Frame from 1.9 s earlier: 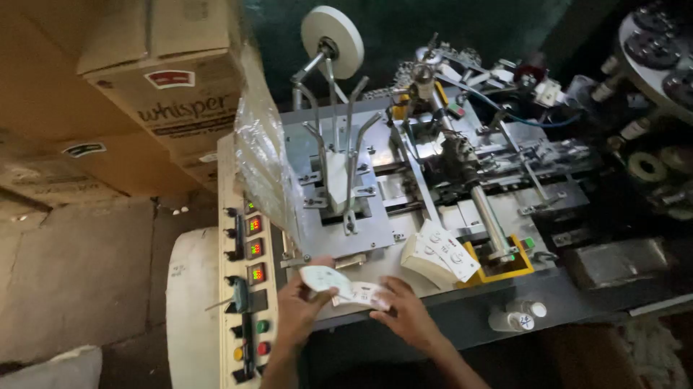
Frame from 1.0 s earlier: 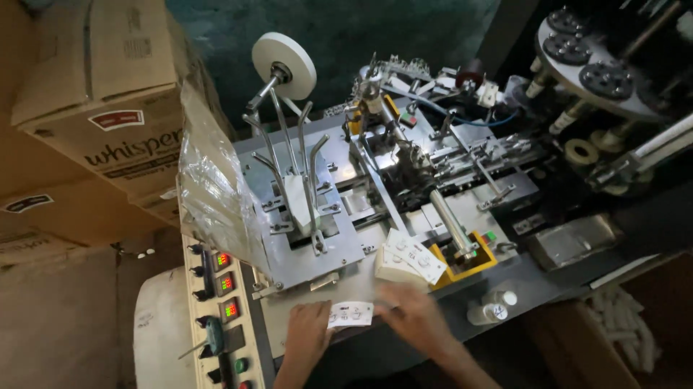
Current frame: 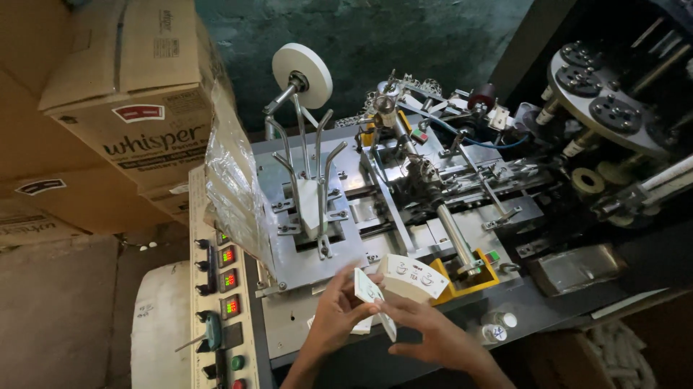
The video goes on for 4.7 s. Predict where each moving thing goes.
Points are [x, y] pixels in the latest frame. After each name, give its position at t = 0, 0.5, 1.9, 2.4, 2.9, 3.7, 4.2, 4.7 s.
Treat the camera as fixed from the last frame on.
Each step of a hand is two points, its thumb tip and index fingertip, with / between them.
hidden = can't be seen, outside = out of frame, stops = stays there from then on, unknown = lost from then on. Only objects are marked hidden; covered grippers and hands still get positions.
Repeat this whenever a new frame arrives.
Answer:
stack of printed paper cup blanks: [371, 297] [358, 306] [345, 324] [357, 297] [304, 304] [344, 316] [345, 325] [377, 299]
left hand: [377, 308]/[361, 261] [366, 321]/[358, 278] [385, 313]/[368, 274] [371, 308]/[365, 281] [293, 307]/[281, 282] [348, 333]/[327, 280] [337, 345]/[327, 301] [381, 316]/[371, 272]
right hand: [394, 353]/[379, 300] [375, 338]/[363, 302] [426, 296]/[427, 266] [376, 326]/[374, 302] [360, 332]/[363, 314] [360, 335]/[363, 314] [412, 301]/[417, 287] [396, 327]/[387, 290]

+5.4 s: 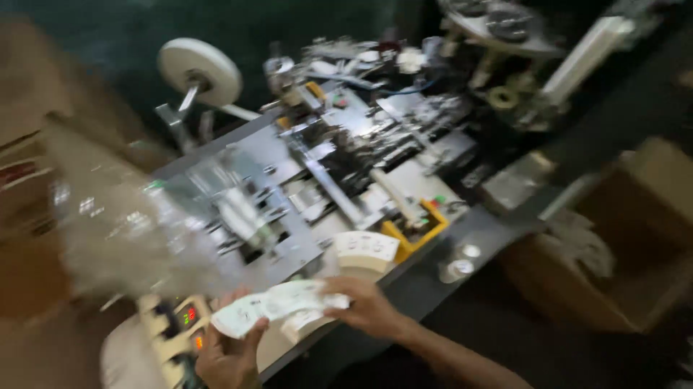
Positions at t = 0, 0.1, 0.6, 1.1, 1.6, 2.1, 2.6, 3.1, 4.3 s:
stack of printed paper cup blanks: [276, 305] [300, 318] [289, 313] [300, 319] [301, 321] [302, 298] [296, 318] [300, 312] [293, 307]
left hand: [266, 319]/[241, 296] [237, 323]/[207, 305] [298, 313]/[290, 298] [289, 341]/[277, 315] [316, 308]/[293, 280] [313, 300]/[301, 278] [242, 320]/[213, 301] [300, 309]/[293, 297] [308, 310]/[283, 286]
right hand: [326, 314]/[323, 294] [327, 321]/[326, 310] [320, 322]/[330, 311] [323, 328]/[317, 313] [363, 265]/[361, 240] [324, 310]/[315, 291] [324, 323]/[320, 314] [321, 316]/[332, 310] [361, 268]/[360, 251]

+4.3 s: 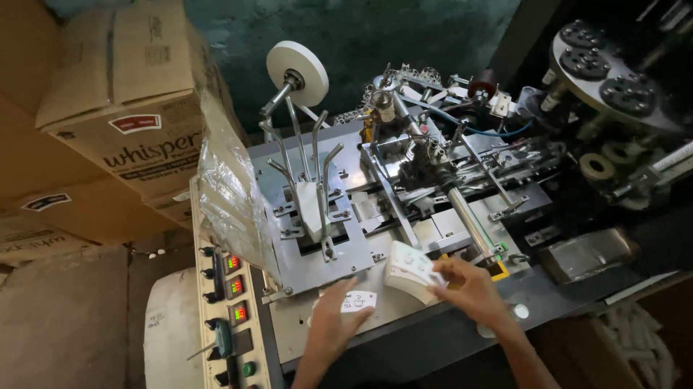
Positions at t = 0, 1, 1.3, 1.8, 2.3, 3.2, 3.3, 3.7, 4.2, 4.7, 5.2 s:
stack of printed paper cup blanks: [352, 303] [337, 306] [341, 307] [343, 297] [341, 309] [351, 299] [348, 296] [338, 313] [346, 306] [363, 292] [330, 296]
left hand: [368, 310]/[350, 280] [303, 301]/[282, 279] [338, 313]/[325, 291] [333, 311]/[310, 271] [327, 328]/[311, 295] [363, 305]/[355, 280] [356, 294]/[351, 278] [330, 332]/[314, 298] [351, 313]/[336, 285] [378, 307]/[366, 272] [326, 302]/[306, 276]
right hand: [430, 287]/[432, 270] [367, 315]/[364, 300] [364, 334]/[361, 300] [360, 314]/[362, 299] [395, 301]/[393, 282] [373, 315]/[373, 296] [369, 309]/[375, 301] [357, 323]/[354, 308] [431, 285]/[434, 271] [378, 322]/[368, 294] [366, 315]/[367, 297]

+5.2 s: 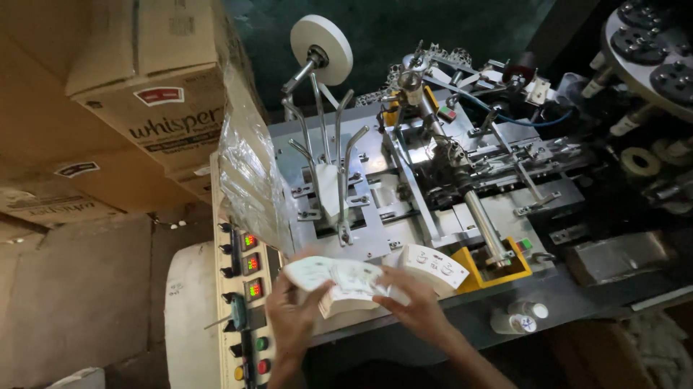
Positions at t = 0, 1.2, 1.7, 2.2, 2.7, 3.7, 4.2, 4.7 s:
stack of printed paper cup blanks: [341, 279] [357, 291] [358, 289] [375, 280] [356, 267] [361, 281] [360, 284] [385, 279]
left hand: [337, 286]/[319, 257] [347, 303]/[338, 270] [341, 302]/[337, 264] [390, 297]/[378, 261] [363, 279]/[354, 253] [361, 298]/[342, 252] [349, 302]/[338, 261] [400, 299]/[390, 257]
right hand: [376, 300]/[379, 283] [377, 312]/[375, 285] [446, 276]/[451, 266] [389, 314]/[377, 279] [377, 289]/[378, 271] [380, 299]/[381, 284] [440, 277]/[442, 266] [404, 309]/[395, 278]

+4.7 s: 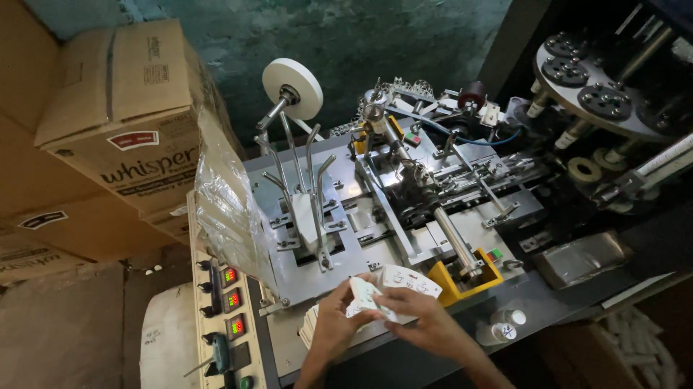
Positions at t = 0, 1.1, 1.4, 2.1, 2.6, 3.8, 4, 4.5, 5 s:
stack of printed paper cup blanks: [366, 299] [339, 308] [339, 299] [347, 308] [365, 300] [345, 303] [346, 299] [344, 308] [377, 297]
left hand: [382, 317]/[369, 277] [346, 318]/[334, 289] [345, 304]/[340, 285] [343, 320]/[330, 280] [381, 316]/[368, 275] [354, 309]/[342, 280] [350, 304]/[339, 277] [334, 327]/[327, 290] [387, 318]/[365, 273]
right hand: [387, 327]/[376, 297] [356, 339]/[356, 312] [358, 318]/[365, 305] [421, 298]/[424, 290] [386, 328]/[373, 299] [366, 320]/[379, 313] [364, 320]/[367, 302] [401, 299]/[403, 282] [408, 313]/[399, 282]

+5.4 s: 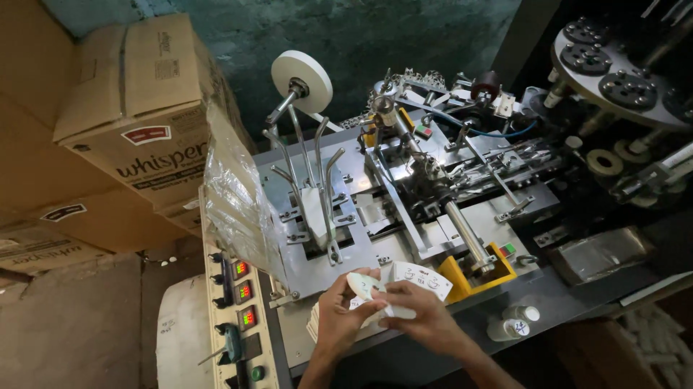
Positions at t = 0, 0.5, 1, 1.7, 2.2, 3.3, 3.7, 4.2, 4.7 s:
stack of printed paper cup blanks: [371, 295] [340, 286] [350, 294] [357, 313] [344, 333] [365, 334] [365, 348] stops
left hand: [384, 305]/[369, 272] [338, 290]/[321, 260] [364, 305]/[348, 271] [343, 328]/[341, 298] [348, 354]/[323, 300] [359, 361]/[312, 300] [349, 383]/[325, 321] [368, 362]/[342, 307] [299, 360]/[307, 335]
right hand: [383, 326]/[374, 294] [378, 305]/[378, 277] [368, 321]/[373, 308] [366, 321]/[367, 289] [349, 363]/[345, 313] [364, 352]/[372, 302] [375, 352]/[382, 335] [378, 354]/[366, 342] [372, 355]/[376, 337]

